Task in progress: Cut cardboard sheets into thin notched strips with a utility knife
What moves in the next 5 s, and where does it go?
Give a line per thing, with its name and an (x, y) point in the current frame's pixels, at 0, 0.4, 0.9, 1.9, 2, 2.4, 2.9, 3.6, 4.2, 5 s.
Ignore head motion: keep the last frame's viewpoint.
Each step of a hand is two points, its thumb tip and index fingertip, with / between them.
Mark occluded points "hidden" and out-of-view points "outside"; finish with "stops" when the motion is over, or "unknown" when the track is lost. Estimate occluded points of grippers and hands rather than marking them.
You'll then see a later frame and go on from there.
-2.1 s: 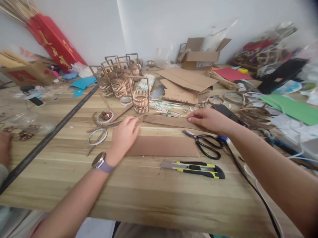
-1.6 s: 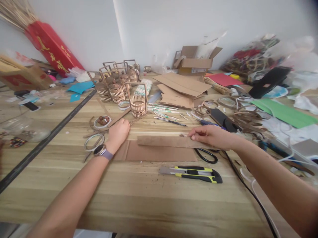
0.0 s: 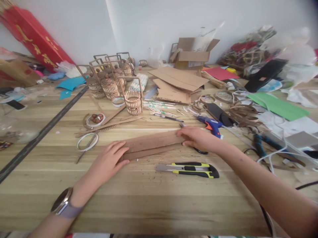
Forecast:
narrow cardboard strip: (153, 141) (153, 140) (154, 140) (160, 139) (160, 139) (160, 144) (162, 145) (158, 144) stops
wide cardboard sheet: (152, 152) (152, 152) (152, 152) (152, 152) (152, 152) (158, 153) (160, 155) (156, 154) stops
yellow and black utility knife: (189, 170) (189, 170) (189, 170) (180, 170) (177, 176) (174, 191) stops
black scissors: (197, 147) (197, 147) (197, 147) (197, 147) (197, 147) (197, 147) (192, 124) stops
left hand: (128, 158)/(129, 149) (123, 156)/(128, 149) (124, 155)/(128, 148) (142, 152)/(140, 143) (144, 152)/(143, 143) (143, 157)/(144, 149) (142, 157)/(144, 149) (127, 159)/(134, 145) (124, 154)/(129, 149) (123, 156)/(128, 155)
right hand: (184, 143)/(177, 138) (188, 142)/(181, 138) (188, 142)/(180, 138) (185, 175)/(178, 163) (180, 184)/(174, 173) (187, 158)/(184, 149) (199, 133)/(195, 132) (187, 149)/(182, 138) (194, 144)/(189, 138) (199, 144)/(190, 140)

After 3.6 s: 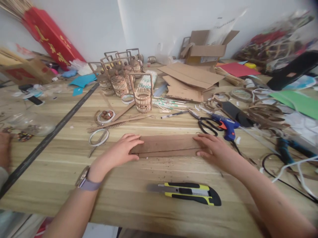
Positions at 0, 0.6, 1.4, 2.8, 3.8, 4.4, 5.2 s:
left hand: (136, 156)/(143, 143) (133, 151)/(138, 147) (133, 153)/(137, 152) (132, 152)/(136, 152) stops
right hand: (198, 150)/(193, 138) (206, 145)/(200, 139) (213, 145)/(202, 140) stops

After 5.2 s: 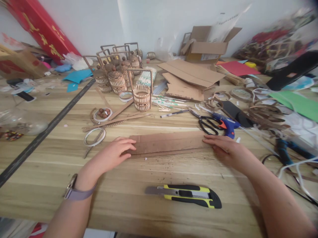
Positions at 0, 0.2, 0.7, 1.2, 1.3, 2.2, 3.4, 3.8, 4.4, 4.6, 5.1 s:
black and clear pen: (175, 113) (175, 113) (175, 113) (175, 113) (175, 113) (175, 113) (175, 113) (175, 113) (175, 113) (173, 113) (209, 115)
left hand: (128, 152)/(135, 151) (128, 153)/(134, 151) (128, 152)/(134, 152) (129, 153)/(134, 152) (130, 153)/(134, 152) (148, 148)/(161, 149) (167, 146)/(180, 144) (165, 145)/(181, 144) unknown

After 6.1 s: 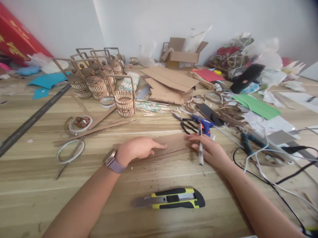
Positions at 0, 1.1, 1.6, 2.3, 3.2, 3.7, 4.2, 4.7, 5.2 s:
narrow cardboard strip: (159, 145) (157, 144) (160, 145) (159, 144) (148, 148) (149, 148) (154, 147) stops
black and clear pen: (200, 143) (190, 148) (230, 144) (197, 146) (191, 156) (187, 160) (131, 172) stops
left hand: (152, 152)/(166, 147) (153, 151)/(167, 147) (152, 152)/(167, 147) (152, 151)/(167, 147) (136, 155)/(153, 150) (125, 158)/(145, 154) (135, 158)/(141, 156) (128, 158)/(146, 155) (125, 158)/(145, 156)
right hand: (193, 144)/(190, 142) (175, 151)/(175, 152) (209, 144)/(211, 146) (183, 148)/(183, 149) (181, 152)/(173, 145) (167, 155)/(160, 152) (122, 174)/(112, 173) stops

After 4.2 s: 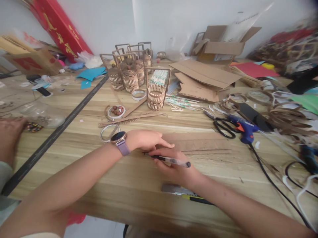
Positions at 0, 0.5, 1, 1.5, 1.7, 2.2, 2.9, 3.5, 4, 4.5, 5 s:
narrow cardboard strip: (184, 142) (184, 143) (184, 144) (184, 144) (184, 144) (184, 143) (184, 144) (184, 143) (181, 144) (185, 143) (188, 137)
yellow and black utility knife: (191, 196) (191, 196) (191, 196) (191, 196) (191, 196) (191, 196) (191, 196) (191, 196) (191, 196) (191, 196) (209, 185)
black and clear pen: (168, 159) (166, 161) (167, 162) (166, 165) (171, 162) (213, 161) (212, 159) (186, 158) (222, 133) (193, 121) (193, 121)
left hand: (164, 148)/(169, 148) (156, 148)/(173, 148) (154, 148)/(172, 149) (154, 147)/(173, 148) (154, 147)/(173, 148) (155, 149)/(174, 147) (154, 149)/(173, 148) (153, 148)/(173, 147) (154, 149)/(173, 147) (166, 149)/(172, 142) (172, 145)/(166, 145)
right hand: (156, 159)/(147, 157) (156, 160)/(145, 157) (155, 160)/(145, 157) (156, 161)/(145, 158) (160, 160)/(149, 158) (193, 156)/(186, 155) (191, 155)/(184, 154) (174, 156)/(165, 155) (214, 133)/(211, 127) (200, 185)/(192, 175) (212, 190)/(207, 184)

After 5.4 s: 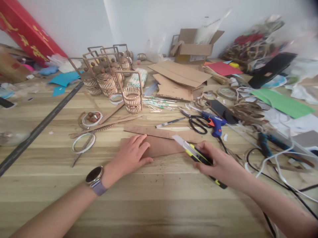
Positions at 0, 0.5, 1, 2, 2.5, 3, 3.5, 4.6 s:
narrow cardboard strip: (160, 133) (161, 126) stops
wide cardboard sheet: (160, 147) (161, 152) (159, 152) (154, 152) stops
yellow and black utility knife: (200, 157) (198, 149) (193, 171) (170, 152) (173, 156) hidden hidden hidden
left hand: (153, 159)/(147, 148) (147, 166)/(144, 151) (152, 142)/(151, 133) (154, 142)/(151, 131) stops
right hand: (194, 160)/(197, 155) (187, 150)/(189, 146) (185, 167)/(180, 163) (168, 154)/(167, 154) (159, 153)/(156, 150) (164, 159)/(168, 160) (167, 158)/(168, 161) (174, 158)/(165, 159)

